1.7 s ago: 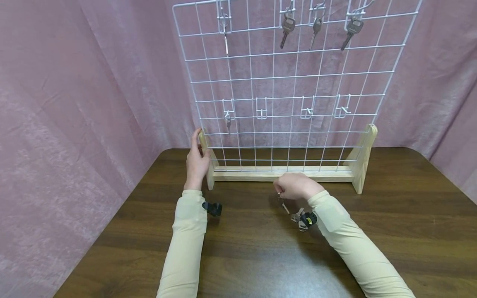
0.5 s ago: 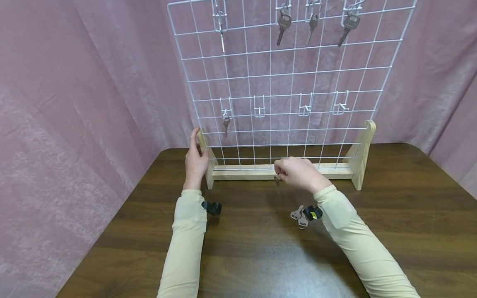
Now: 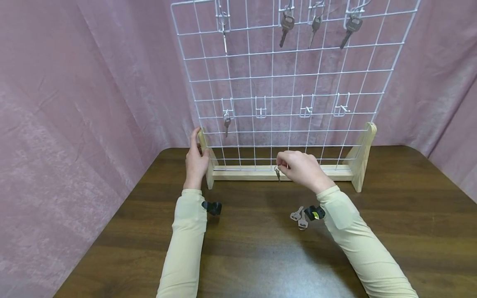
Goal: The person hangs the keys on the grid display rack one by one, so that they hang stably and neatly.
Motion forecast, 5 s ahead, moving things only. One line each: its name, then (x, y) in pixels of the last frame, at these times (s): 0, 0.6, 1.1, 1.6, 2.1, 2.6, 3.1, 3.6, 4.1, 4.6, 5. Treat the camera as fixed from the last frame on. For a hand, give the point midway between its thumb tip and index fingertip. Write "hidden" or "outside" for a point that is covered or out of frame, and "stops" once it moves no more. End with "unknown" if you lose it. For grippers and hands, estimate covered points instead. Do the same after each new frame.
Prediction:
silver key with ring: (277, 173) (279, 171) (280, 168) (280, 164) (279, 165) (276, 160) (271, 138) (265, 124) (263, 127) stops
right hand: (278, 167) (278, 161) (279, 157) (279, 152) (276, 153) (275, 148) (269, 126) (262, 114) (263, 115) (266, 131) (269, 145)

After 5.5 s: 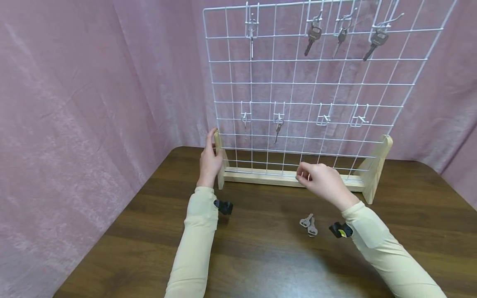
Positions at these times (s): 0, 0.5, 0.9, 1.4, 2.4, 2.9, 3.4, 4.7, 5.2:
silver key with ring: (312, 228) (312, 228) (312, 228) (312, 228) (311, 229) (312, 228) (313, 209) (321, 146) (329, 128)
right hand: (296, 176) (300, 198) (301, 210) (303, 222) (305, 228) (307, 226) (311, 210) (322, 137) (332, 116)

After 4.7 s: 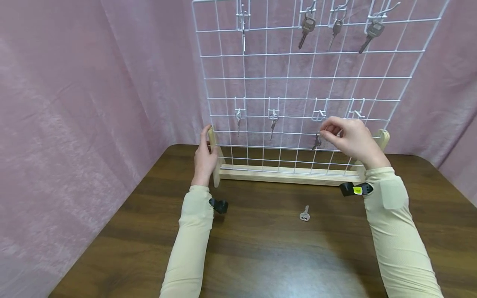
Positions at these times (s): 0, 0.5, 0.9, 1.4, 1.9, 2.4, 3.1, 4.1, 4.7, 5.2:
silver key with ring: (317, 142) (324, 124) (322, 124) stops
silver key with ring: (305, 214) (305, 214) (305, 214) (305, 214) (305, 214) (305, 214) (305, 214) (311, 213) (328, 175) (350, 154)
right hand: (318, 133) (327, 111) (324, 113) (323, 121) (312, 156) (305, 180) (302, 213) (311, 211) (324, 172) (343, 148)

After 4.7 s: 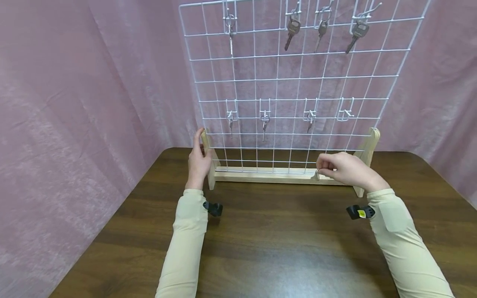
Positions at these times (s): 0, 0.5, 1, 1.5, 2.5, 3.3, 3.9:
silver key with ring: (316, 175) (336, 154) (339, 161) (339, 160) (347, 149) (355, 131) (350, 126)
right hand: (316, 171) (334, 148) (337, 148) (336, 148) (347, 135) (355, 117) (353, 114)

